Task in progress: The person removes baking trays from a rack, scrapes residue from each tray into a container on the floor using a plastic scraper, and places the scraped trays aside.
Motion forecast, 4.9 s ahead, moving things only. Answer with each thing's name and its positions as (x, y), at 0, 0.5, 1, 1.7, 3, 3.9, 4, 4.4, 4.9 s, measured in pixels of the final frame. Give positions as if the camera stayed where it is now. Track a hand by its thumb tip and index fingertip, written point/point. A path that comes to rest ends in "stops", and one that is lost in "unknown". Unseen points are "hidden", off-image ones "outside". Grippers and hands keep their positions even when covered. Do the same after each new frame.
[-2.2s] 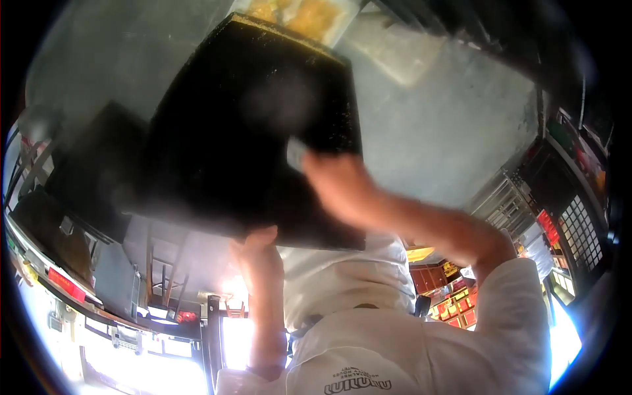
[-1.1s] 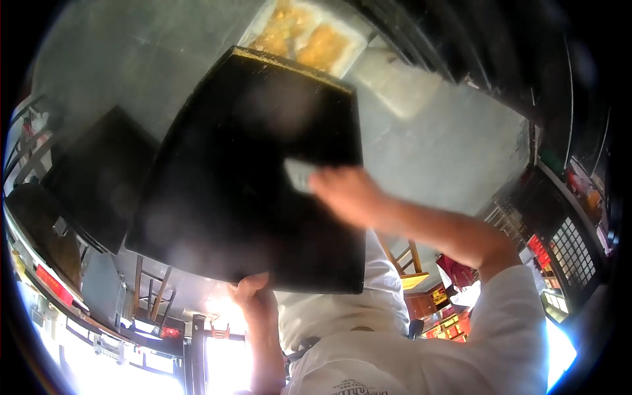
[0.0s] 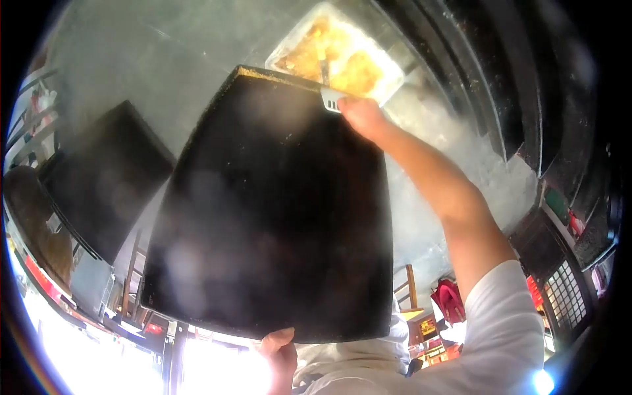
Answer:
black baking tray: (278, 197) (285, 200) (285, 202) (302, 210) (309, 219) (322, 220) (316, 230) (284, 237) (140, 223)
white slotted plastic scraper: (334, 101) (298, 163) (304, 116) (283, 107) (328, 92) (493, 220) (490, 218) (458, 221) (435, 219)
left hand: (284, 340)/(268, 314) (294, 334)/(275, 300) (303, 331)/(294, 315) (327, 330)/(311, 304) (332, 341)/(325, 322) outside outside (297, 390)/(292, 379) (110, 329)/(104, 318)
right hand: (348, 110)/(348, 106) (313, 175)/(314, 171) (328, 128)/(324, 126) (301, 113)/(300, 112) (338, 104)/(337, 99) (494, 227)/(489, 223) (492, 224)/(489, 221) (461, 225)/(461, 214) (439, 223)/(441, 208)

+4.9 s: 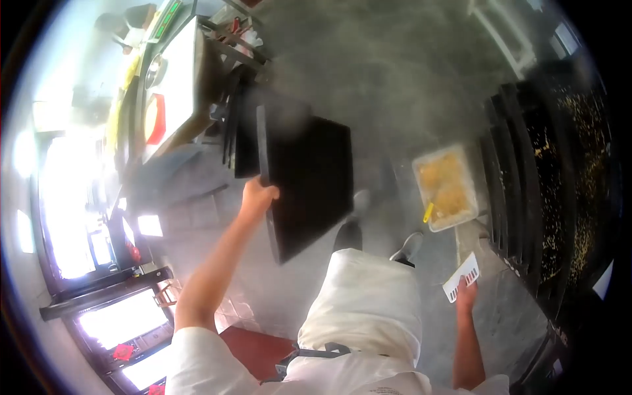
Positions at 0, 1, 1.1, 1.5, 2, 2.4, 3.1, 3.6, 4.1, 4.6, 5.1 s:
black baking tray: (304, 178) (269, 132) (271, 134) (279, 136) stops
black baking tray: (578, 178) (578, 178) (578, 178) (578, 178) (578, 178) (578, 178) (569, 153) (579, 164) (573, 178) (549, 298) (383, 213)
white slotted plastic scraper: (461, 276) (394, 227) (391, 222) (384, 215) (414, 281) (408, 311) (349, 303) (366, 311) (408, 337) (449, 390) (403, 340)
left hand: (276, 193)/(275, 187) (245, 128)/(235, 135) (242, 127)/(233, 138) (291, 159)/(290, 158) (385, 212)/(388, 207) (455, 51)/(452, 50) (551, 64)/(546, 79) (565, 65)/(566, 93) (546, 86)/(554, 107) (441, 359)/(482, 281) (199, 237)/(225, 207)
right hand: (463, 277)/(466, 273) (394, 227)/(399, 227) (390, 223)/(393, 225) (383, 215)/(384, 217) (417, 285)/(414, 280) (409, 314)/(409, 308) (349, 307)/(351, 302) (365, 315)/(368, 311) (405, 346)/(415, 336) outside/(462, 381) (405, 352)/(420, 328)

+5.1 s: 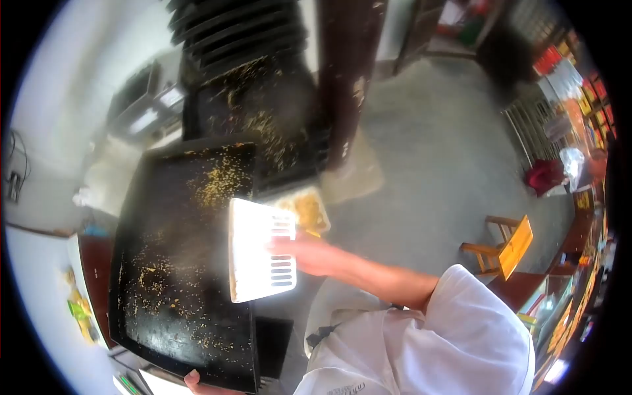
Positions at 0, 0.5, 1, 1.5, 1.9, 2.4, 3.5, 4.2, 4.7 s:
black baking tray: (183, 262) (189, 294) (274, 280) (297, 253) (303, 267) (307, 263) (301, 258) stops
white slotted plastic scraper: (262, 250) (254, 259) (318, 227) (284, 264) (278, 232) (255, 248) (316, 258) (313, 246) (321, 246)
left hand: (192, 373)/(190, 356) (221, 388)/(216, 373) (292, 322)/(285, 314) (312, 268)/(309, 269) (316, 271)/(313, 271) (315, 269)/(312, 271) (313, 266)/(310, 265) stops
right hand: (267, 247)/(258, 238) (257, 254)/(252, 257) (321, 224)/(316, 223) (282, 263)/(278, 265) (274, 229)/(274, 228) (266, 245)/(262, 244) (312, 250)/(313, 253) (323, 245)/(321, 241) (323, 241)/(321, 239)

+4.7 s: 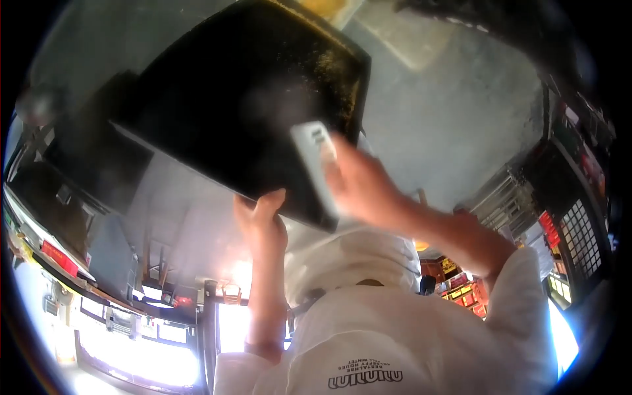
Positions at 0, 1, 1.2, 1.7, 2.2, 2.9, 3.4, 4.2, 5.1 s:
black baking tray: (255, 107) (259, 83) (259, 90) (257, 86) (243, 85) (232, 91) (234, 89) (242, 62) (243, 76)
white slotted plastic scraper: (316, 163) (287, 133) (325, 58) (317, 73) (310, 45) (271, 23) (302, 35) (290, 28) (267, 1)
left hand: (276, 195)/(266, 171) (277, 189)/(261, 160) (277, 198)/(265, 171) (269, 203)/(257, 179) (250, 202)/(239, 180) (259, 205)/(238, 174) (243, 202)/(232, 175) (264, 147)/(246, 134) (291, 170)/(266, 148)
right hand: (326, 161)/(325, 148) (315, 169)/(312, 152) (342, 79)/(342, 71) (338, 90)/(335, 83) (329, 59)/(328, 57) (279, 29)/(281, 30) (321, 43)/(318, 41) (305, 34)/(304, 32) (283, 8)/(282, 7)

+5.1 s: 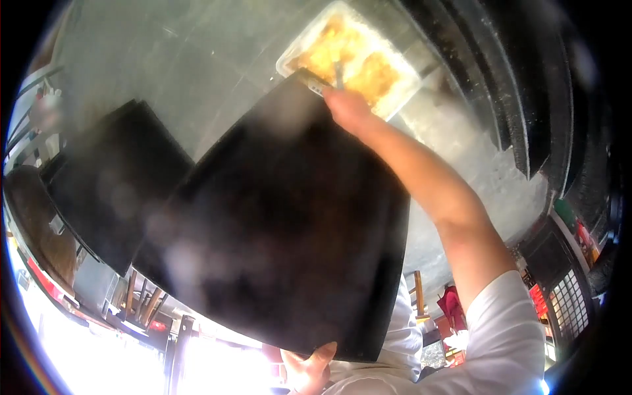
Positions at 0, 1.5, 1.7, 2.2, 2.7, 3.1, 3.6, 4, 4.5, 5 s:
black baking tray: (286, 217) (316, 263) (311, 293) (283, 327) (295, 268) (267, 282) (298, 272) (298, 275) (287, 274) (256, 325)
white slotted plastic scraper: (317, 86) (338, 82) (345, 93) (321, 94) (308, 99) (333, 127) (346, 94) (350, 146) (349, 174) (379, 102)
left hand: (335, 351)/(307, 314) (344, 361)/(318, 333) (337, 365)/(314, 339) (354, 367)/(319, 338) (335, 367)/(304, 334) (324, 363)/(300, 339) (327, 368)/(300, 341) (319, 372)/(301, 343) (301, 364)/(278, 336) (301, 367)/(279, 342)
right hand: (334, 102)/(332, 99) (348, 104)/(345, 98) (358, 112)/(356, 107) (340, 106)/(338, 106) (326, 111)/(322, 109) (354, 150)/(353, 145) (359, 110)/(356, 105) (366, 158)/(362, 153) (369, 190)/(365, 184) (388, 122)/(384, 115)

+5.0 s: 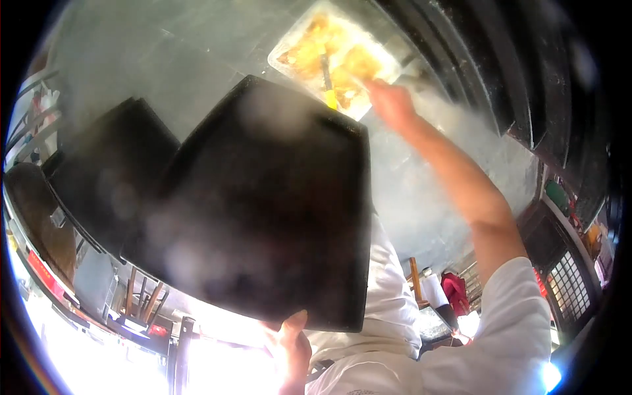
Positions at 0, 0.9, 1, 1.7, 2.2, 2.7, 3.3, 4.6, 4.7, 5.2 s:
black baking tray: (262, 207) (255, 230) (240, 242) (104, 229) (88, 198) (85, 204) (83, 211) stops
white slotted plastic scraper: (359, 83) (321, 66) (333, 74) (366, 188) (278, 215) (246, 228) (260, 244) (301, 327) (297, 337) (342, 362)
left hand: (301, 315)/(279, 294) (302, 334)/(275, 309) (279, 332)/(256, 303) (110, 269)/(104, 260) (96, 234)/(90, 232) (99, 236)/(92, 237) (170, 241)/(165, 221) (130, 316)/(130, 290) (125, 308)/(126, 282) (127, 337)/(128, 300)
right hand: (369, 99)/(365, 94) (325, 72)/(324, 68) (345, 87)/(343, 79) (373, 196)/(372, 184) (279, 220)/(286, 208) (247, 234)/(251, 221) (260, 252)/(265, 238) (305, 334)/(306, 322) (298, 344)/(299, 333) (350, 372)/(353, 353)

